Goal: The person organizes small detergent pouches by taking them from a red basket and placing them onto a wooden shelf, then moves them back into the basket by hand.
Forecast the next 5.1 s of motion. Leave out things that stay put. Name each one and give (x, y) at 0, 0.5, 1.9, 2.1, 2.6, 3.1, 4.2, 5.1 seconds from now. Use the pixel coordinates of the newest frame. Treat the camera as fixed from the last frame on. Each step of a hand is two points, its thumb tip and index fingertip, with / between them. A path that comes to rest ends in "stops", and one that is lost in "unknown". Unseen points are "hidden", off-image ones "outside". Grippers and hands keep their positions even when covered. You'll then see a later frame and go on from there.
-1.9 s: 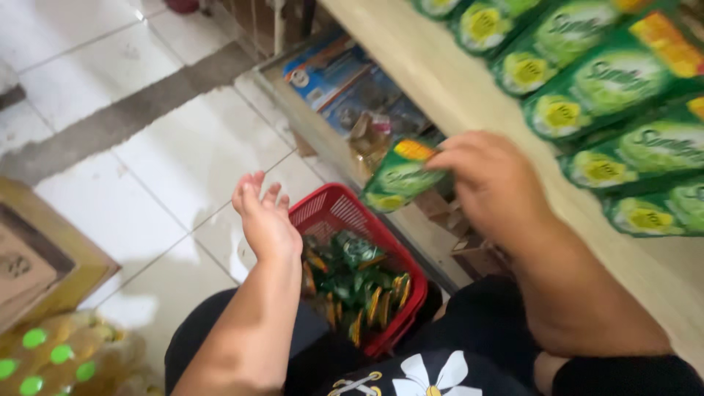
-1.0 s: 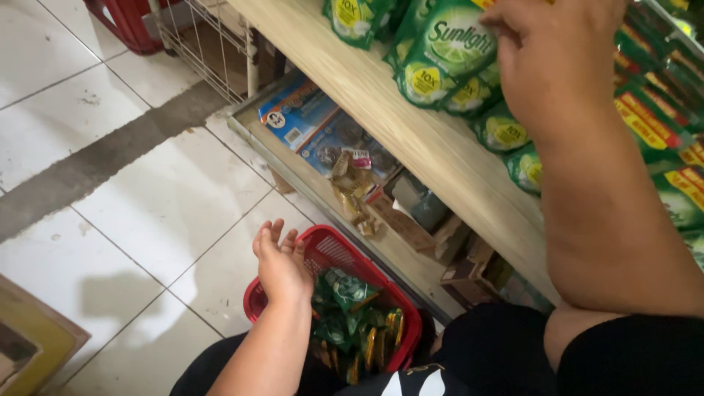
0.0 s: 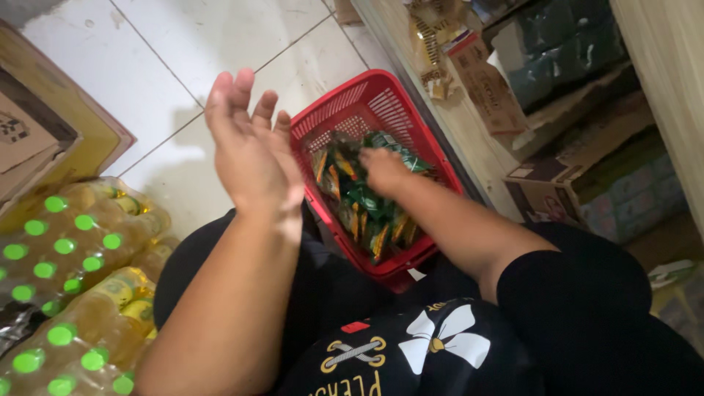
green Sunlight detergent pouch: hidden (325, 166) outside outside hidden hidden outside hidden
green Sunlight detergent pouch: hidden hidden hidden hidden hidden (357, 146) outside hidden
left hand: (214, 96)/(227, 74) (218, 101)/(229, 78) (307, 106)/(308, 92) (313, 103)/(314, 87) (279, 88)/(284, 65) (230, 87)/(236, 62) (283, 98)/(286, 82) (245, 79)/(258, 54)
right hand: (371, 177)/(361, 158) (315, 190)/(314, 179) outside unknown

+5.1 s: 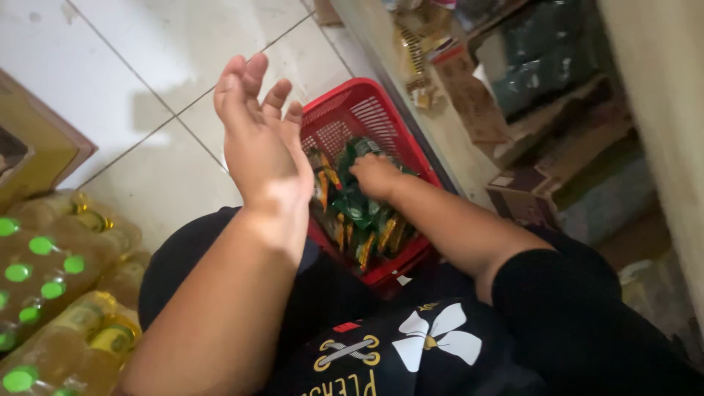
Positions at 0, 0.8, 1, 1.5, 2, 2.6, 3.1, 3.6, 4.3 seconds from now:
green pouch with white base: (368, 154) (346, 143) (342, 121) (359, 123) stops
left hand: (228, 82)/(241, 58) (206, 84)/(222, 54) (217, 83)/(230, 54) (222, 86)/(233, 62) (231, 85)/(239, 63) (216, 82)/(251, 75) (212, 79)/(248, 69) (243, 77)/(252, 55) (303, 79)/(300, 71)
right hand: (362, 180)/(349, 171) (363, 133)/(354, 130) (387, 152)/(380, 127) (388, 176)/(392, 172) (373, 153)/(372, 120) (396, 224)/(381, 195) (336, 208)/(327, 197) (398, 231)/(384, 200) (450, 247)/(484, 197)

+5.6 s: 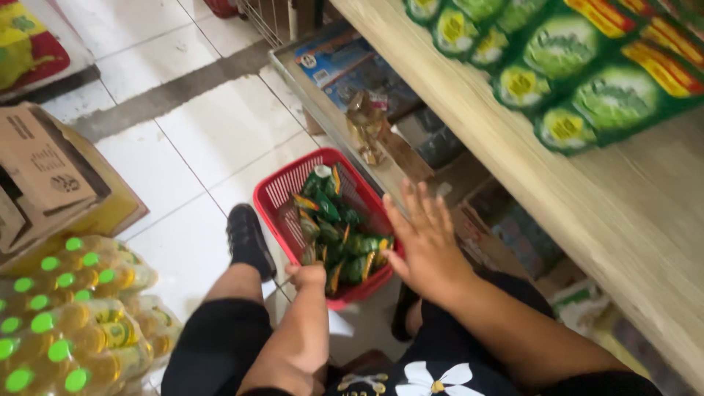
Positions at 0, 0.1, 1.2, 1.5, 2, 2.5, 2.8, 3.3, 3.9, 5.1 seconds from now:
red plastic basket: (328, 225) (329, 225) (294, 209) (292, 223) (307, 251) (305, 244) (310, 254) (318, 266) (305, 251) (324, 239)
left hand: (317, 261)/(289, 264) (316, 268)/(288, 262) (292, 277)/(270, 264) (292, 283)/(269, 280) (302, 307)/(276, 306) (331, 310)/(324, 299) (338, 319)/(339, 320) (380, 311)/(381, 314) (361, 316)/(368, 300) (382, 300)/(390, 293)
right hand: (386, 255)/(391, 196) (401, 256)/(410, 195) (339, 266)/(320, 215) (337, 256)/(318, 205) (331, 251)/(317, 198) (336, 239)/(316, 190) (345, 238)/(334, 184) (346, 234)/(321, 191) (356, 237)/(334, 194) (369, 251)/(352, 212)

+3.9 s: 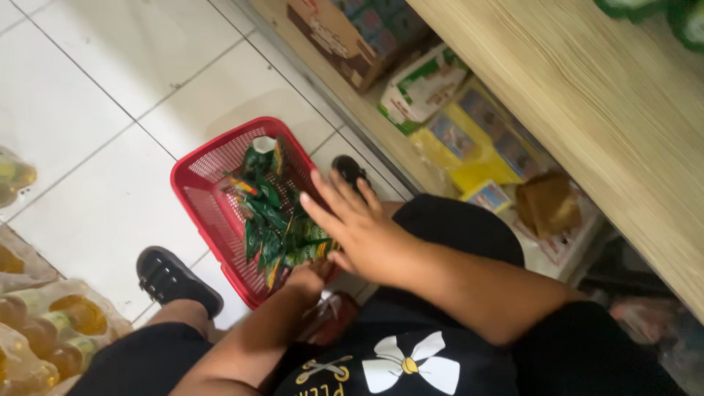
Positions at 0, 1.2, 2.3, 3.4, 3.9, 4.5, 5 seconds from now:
red plastic basket: (259, 211) (283, 198) (307, 229) stops
green Sunlight detergent pouch: hidden hidden (346, 174) (423, 203) (612, 78) (623, 40) (623, 40)
left hand: (325, 289)/(334, 267) (351, 275)/(361, 264) (198, 213)/(183, 193) (428, 267)/(460, 282) (324, 210)/(357, 205) (201, 190)/(241, 170) (167, 163)/(170, 140)
right hand: (333, 258)/(305, 198) (346, 255)/(328, 199) (341, 189)/(337, 185) (617, 293)/(594, 274) outside outside (339, 240)/(326, 226)

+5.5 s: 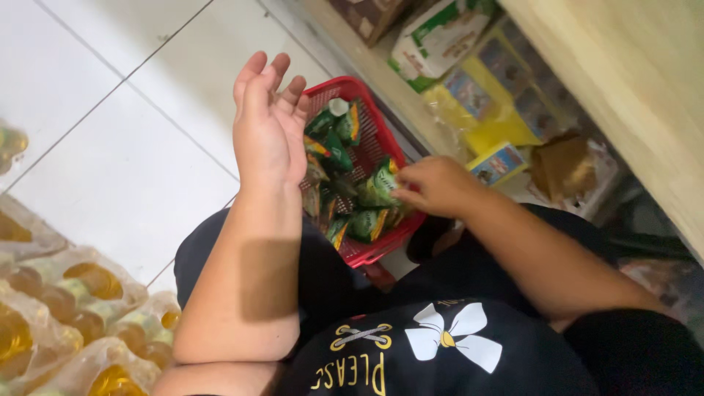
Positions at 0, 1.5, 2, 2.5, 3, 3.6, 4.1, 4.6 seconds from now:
green Sunlight detergent pouch: (382, 185) outside hidden hidden hidden outside stops
green Sunlight detergent pouch: hidden (362, 191) (362, 191) (369, 199) (425, 207) outside outside outside
left hand: (264, 75)/(261, 53) (287, 32)/(283, 27) (228, 80)/(208, 51) (211, 102)/(197, 74) (367, 171)/(343, 139) (672, 295)/(654, 220) outside (583, 242)/(596, 217)
right hand: (401, 195)/(405, 185) outside (403, 206)/(396, 192) (376, 226)/(374, 221) (490, 213)/(479, 207) outside outside outside

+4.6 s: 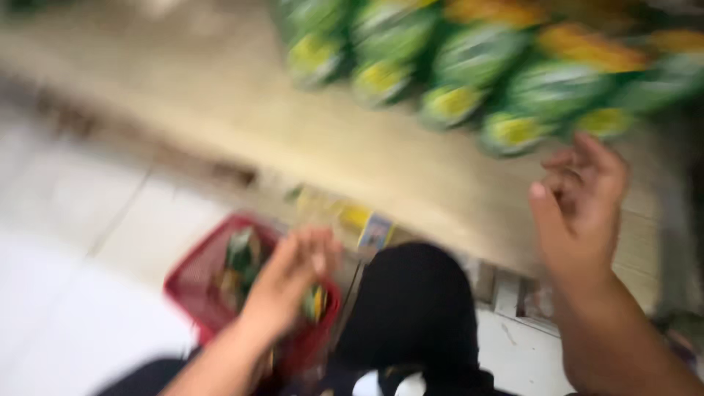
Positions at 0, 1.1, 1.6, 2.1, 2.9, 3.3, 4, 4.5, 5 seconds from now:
green Sunlight detergent pouch: hidden (292, 283) (254, 287) (355, 251) (702, 119) (672, 95) hidden hidden (540, 82)
green Sunlight detergent pouch: hidden hidden hidden hidden hidden hidden (295, 297) (314, 294) (227, 283)
left hand: (318, 258)/(325, 234) (173, 265)/(174, 257) (239, 250)/(225, 240) (338, 265)/(356, 233) (543, 270)/(552, 188) (464, 274)/(460, 197) (121, 324)/(103, 312) (166, 278)/(160, 268) (197, 253)/(199, 239)
right hand: (515, 184)/(555, 141) (323, 273)/(323, 274) (285, 264)/(275, 265) (419, 229)/(404, 192) (695, 146)/(663, 148) (672, 116)/(644, 111) (303, 288)/(287, 276) (327, 286)/(329, 286) (267, 248)/(243, 252)

